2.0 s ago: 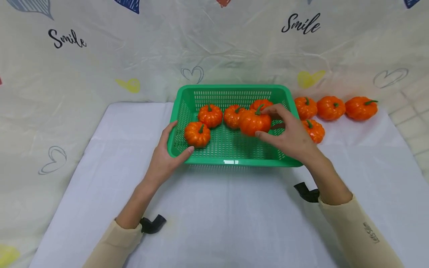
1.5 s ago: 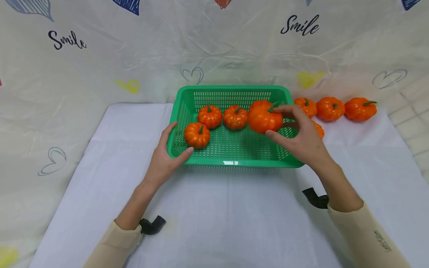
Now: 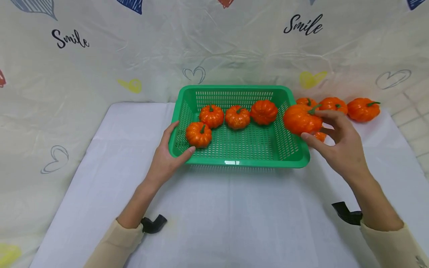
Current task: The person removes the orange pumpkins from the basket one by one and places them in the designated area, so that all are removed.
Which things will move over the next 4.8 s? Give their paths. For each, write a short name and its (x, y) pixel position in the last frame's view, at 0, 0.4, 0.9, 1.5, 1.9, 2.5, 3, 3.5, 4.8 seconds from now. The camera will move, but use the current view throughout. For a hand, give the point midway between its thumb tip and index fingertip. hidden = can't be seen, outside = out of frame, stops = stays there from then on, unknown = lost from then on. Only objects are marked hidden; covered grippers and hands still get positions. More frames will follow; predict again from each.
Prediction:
orange toy pumpkin: (302, 120) (310, 120) (317, 122) (327, 124) (333, 124) (340, 126) (343, 127) (344, 128) (341, 132)
right hand: (316, 124) (325, 125) (331, 127) (340, 128) (347, 128) (354, 127) (356, 129) (358, 128) (356, 132)

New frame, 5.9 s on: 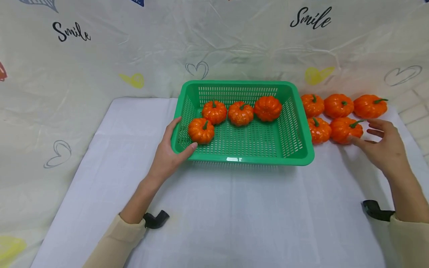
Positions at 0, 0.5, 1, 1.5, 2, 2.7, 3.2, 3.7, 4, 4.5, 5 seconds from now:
right hand: (370, 127) (375, 119) (355, 119) (329, 122) (308, 124) (286, 130) (268, 133) (252, 133) (244, 133) (230, 132) (219, 130)

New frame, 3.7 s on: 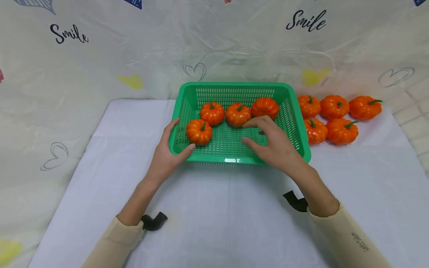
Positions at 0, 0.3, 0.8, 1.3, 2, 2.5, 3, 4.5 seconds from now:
orange toy pumpkin: (199, 132) (199, 132) (199, 132) (199, 132) (199, 132) (198, 135) (212, 139) (230, 134)
right hand: (249, 134) (241, 134) (227, 133) (217, 131) (210, 131) (212, 138) (216, 136) (240, 125)

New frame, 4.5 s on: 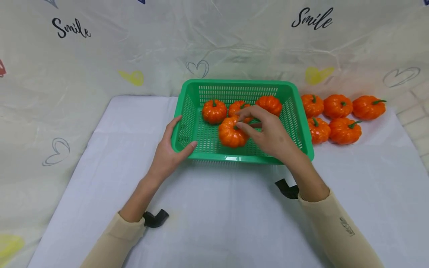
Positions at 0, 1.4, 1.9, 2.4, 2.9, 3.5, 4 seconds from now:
orange toy pumpkin: (233, 132) (273, 123) (287, 121) (303, 119) (322, 119) (350, 124) (367, 128)
right hand: (244, 124) (290, 116) (307, 114) (326, 112) (348, 111) (380, 111) (400, 115)

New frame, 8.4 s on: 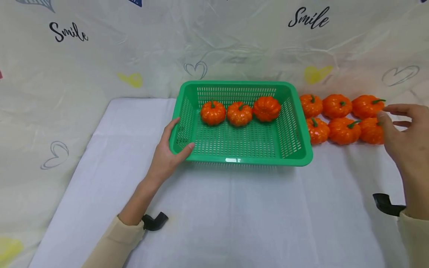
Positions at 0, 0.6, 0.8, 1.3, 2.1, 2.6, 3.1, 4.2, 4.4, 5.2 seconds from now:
orange toy pumpkin: (266, 109) (266, 109) (266, 109) (266, 109) (266, 109) (266, 109) (266, 109) (262, 116) (261, 118) (259, 119)
right hand: (396, 106) (361, 102) (351, 102) (329, 102) (304, 100) (290, 97) (279, 96) (265, 109) (264, 112) (263, 115)

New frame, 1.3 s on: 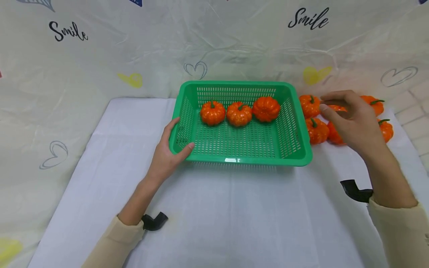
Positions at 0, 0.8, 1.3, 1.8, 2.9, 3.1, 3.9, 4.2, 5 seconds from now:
orange toy pumpkin: (266, 109) (266, 109) (266, 109) (266, 109) (261, 116) (261, 118) (259, 119) (260, 115) (262, 100)
right hand: (328, 103) (304, 100) (290, 98) (278, 96) (265, 109) (264, 112) (262, 115) (263, 114) (263, 96)

